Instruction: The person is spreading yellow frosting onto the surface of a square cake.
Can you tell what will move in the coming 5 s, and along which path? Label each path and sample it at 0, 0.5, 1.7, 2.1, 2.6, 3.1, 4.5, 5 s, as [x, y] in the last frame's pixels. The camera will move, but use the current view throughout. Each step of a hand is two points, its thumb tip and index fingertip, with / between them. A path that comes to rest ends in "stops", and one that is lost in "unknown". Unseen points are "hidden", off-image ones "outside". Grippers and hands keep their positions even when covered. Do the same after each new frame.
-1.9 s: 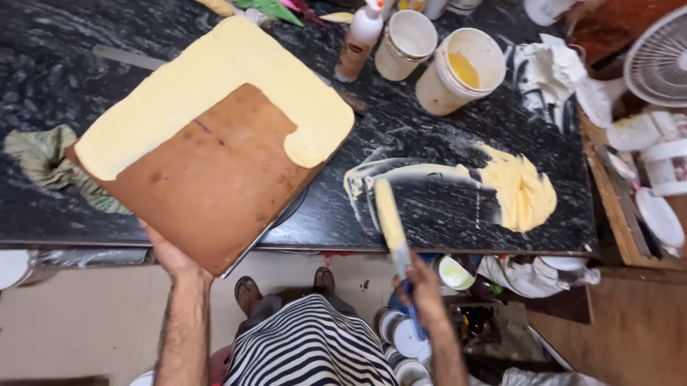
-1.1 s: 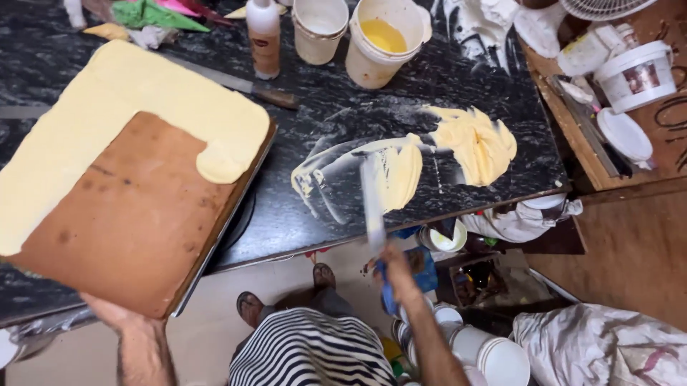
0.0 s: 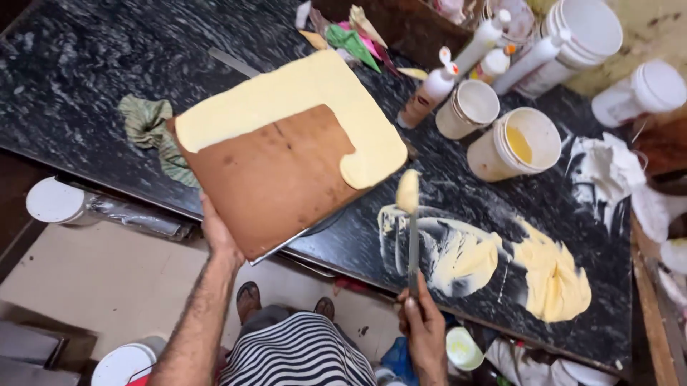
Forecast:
square cake on metal tray: [290, 152] [292, 155] [282, 141] [285, 148] [291, 153] [293, 151] [276, 155] [284, 149]
long icing spatula with blue handle: [413, 247] [345, 206] [497, 298] [417, 257] [324, 231] [395, 216] [525, 287] [435, 304]
left hand: [201, 195]/[230, 183] [203, 196]/[235, 192] [202, 176]/[232, 161] [200, 201]/[225, 187] [207, 208]/[242, 201] [235, 247]/[278, 242] [260, 211]/[258, 194] [228, 203]/[243, 203]
right hand: [407, 304]/[415, 276] [367, 258]/[364, 231] [487, 333]/[498, 315] [416, 307]/[420, 285] [356, 287]/[348, 261] [400, 280]/[401, 251] [519, 299]/[534, 290] [439, 333]/[441, 316]

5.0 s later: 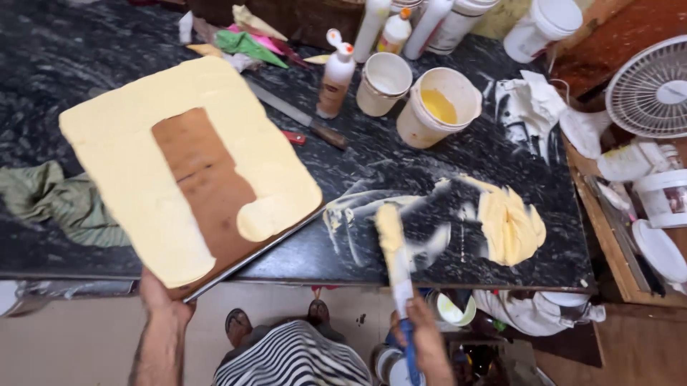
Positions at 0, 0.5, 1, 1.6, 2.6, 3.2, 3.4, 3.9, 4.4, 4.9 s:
square cake on metal tray: [191, 177] [180, 169] [176, 170] [176, 172] [170, 168] [175, 154] [198, 157] [201, 187] [207, 181] [195, 176]
long icing spatula with blue handle: [399, 273] [442, 241] [454, 234] [363, 262] [416, 248] [423, 268] [373, 263] [269, 170] [219, 182] [456, 178]
left hand: [148, 255]/[168, 248] [145, 255]/[165, 243] [143, 258]/[162, 247] [141, 255]/[160, 241] [137, 254]/[156, 242] [84, 263]/[127, 229] [104, 268]/[146, 226] [98, 247]/[132, 223] [106, 241]/[146, 223] [94, 234]/[120, 211]
right hand: [410, 300]/[409, 282] [436, 281]/[430, 251] [451, 278]/[452, 255] [382, 284]/[379, 269] [436, 276]/[424, 272] [428, 301]/[436, 279] [380, 304]/[385, 282] [308, 224]/[301, 195] [266, 221]/[248, 196] [453, 236]/[466, 213]

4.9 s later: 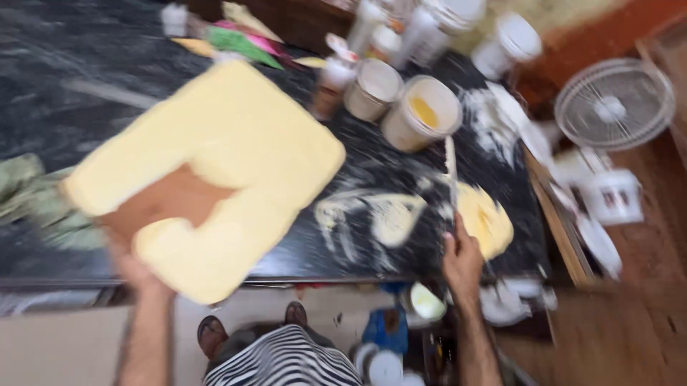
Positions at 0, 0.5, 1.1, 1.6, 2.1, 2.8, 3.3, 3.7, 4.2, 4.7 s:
square cake on metal tray: [209, 180] [193, 184] [176, 188] [202, 185] [203, 197] [218, 188] [198, 185] [190, 185] [227, 185] [225, 193]
long icing spatula with blue handle: [452, 188] [468, 248] [419, 246] [423, 239] [458, 251] [390, 270] [400, 261] [433, 259] [386, 240] [270, 181]
right hand: [451, 238]/[460, 218] [465, 270]/[471, 256] [427, 284]/[420, 261] [416, 276]/[417, 266] [457, 288]/[466, 264] [401, 300]/[402, 280] [400, 295]/[406, 270] [442, 291]/[449, 275] [391, 282]/[394, 254] [310, 228]/[298, 203]

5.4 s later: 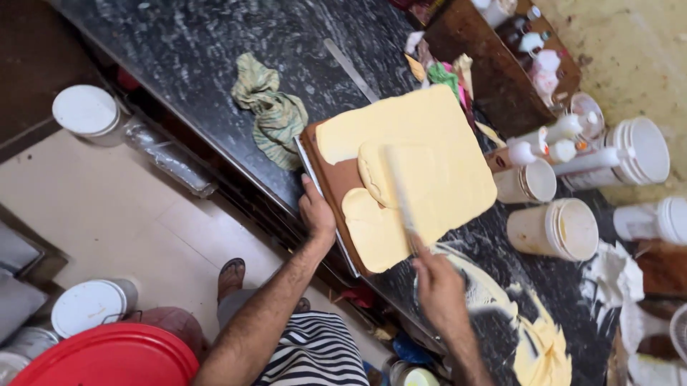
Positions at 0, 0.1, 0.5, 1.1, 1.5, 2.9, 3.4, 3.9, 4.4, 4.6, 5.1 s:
square cake on metal tray: [397, 177] [396, 175] [396, 160] [390, 153] [388, 149] [381, 155] [371, 168] [375, 164] [378, 165] [385, 163] [386, 160]
long icing spatula with blue handle: [401, 202] [376, 210] [477, 247] [443, 258] [383, 253] [492, 233] [466, 197] [371, 201] [484, 213] [459, 208] [369, 224]
left hand: [305, 176]/[327, 186] [304, 178]/[327, 183] [308, 216]/[344, 236] [319, 210]/[336, 213] [321, 216]/[335, 213] [260, 188]/[308, 199] [267, 188]/[292, 184] [285, 190]/[303, 182] [298, 181]/[306, 177] [302, 184]/[310, 177] [307, 192]/[312, 182]
right hand: [419, 263]/[419, 237] [396, 272]/[393, 243] [469, 315]/[480, 288] [443, 317]/[447, 284] [396, 322]/[397, 290] [484, 297]/[499, 273] [467, 249]/[472, 225] [399, 265]/[393, 234] [486, 264]/[491, 244] [461, 262]/[466, 239] [392, 288]/[389, 256]

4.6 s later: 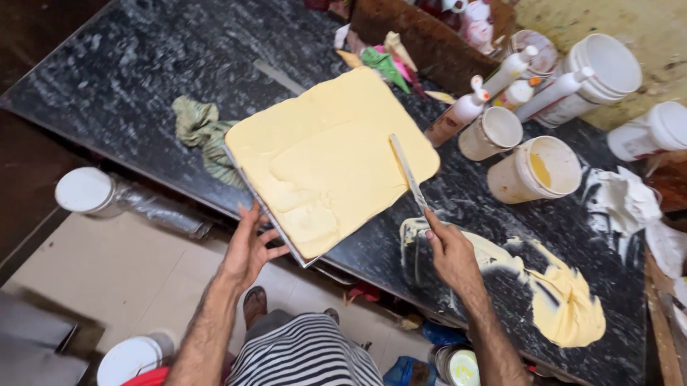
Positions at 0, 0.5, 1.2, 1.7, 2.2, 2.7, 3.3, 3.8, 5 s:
square cake on metal tray: [331, 163] [329, 159] [328, 156] [322, 156] [316, 151] [316, 170] [325, 176] [331, 173] [335, 167]
long icing spatula with blue handle: [411, 182] [326, 226] [431, 214] [351, 238] [531, 252] [452, 266] [428, 206] [447, 185] [396, 218]
left hand: [243, 209]/[262, 199] [248, 215]/[263, 203] [213, 239]/[270, 226] [263, 248]/[300, 236] [250, 239]/[290, 240] [179, 209]/[231, 204] [212, 215]/[249, 211] [222, 217]/[261, 211] [243, 211]/[264, 204]
right hand: [429, 234]/[427, 210] [364, 280]/[355, 250] [446, 275]/[450, 249] [382, 296]/[374, 265] [513, 293]/[527, 277] [456, 305]/[462, 289] [447, 260]/[448, 237] [459, 236]/[463, 215] [420, 271]/[419, 244]

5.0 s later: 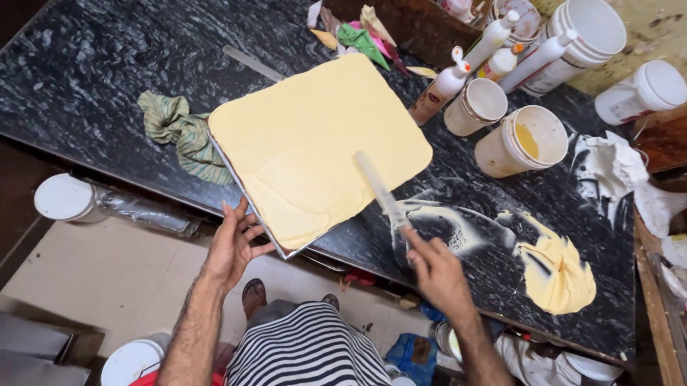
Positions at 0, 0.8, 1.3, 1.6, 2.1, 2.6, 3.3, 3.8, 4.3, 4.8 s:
square cake on metal tray: [320, 152] [321, 147] [312, 140] [316, 131] [312, 135] [291, 139] [300, 136] [307, 134] [301, 136] [286, 141]
long icing spatula with blue handle: [385, 200] [367, 192] [340, 225] [430, 182] [376, 197] [385, 178] [538, 303] [506, 259] [502, 288] [447, 265]
left hand: [226, 205]/[249, 195] [237, 215]/[256, 202] [262, 232]/[261, 218] [234, 239]/[277, 226] [234, 223]/[285, 216] [257, 233]/[298, 229] unknown
right hand: [413, 253]/[410, 225] [394, 244]/[392, 217] [374, 277]/[359, 251] [441, 244]/[448, 218] [402, 249]/[400, 221] [409, 257]/[412, 220] [516, 331]/[535, 321] [500, 283]/[514, 274] [491, 327]/[499, 306] [459, 302]/[462, 281]

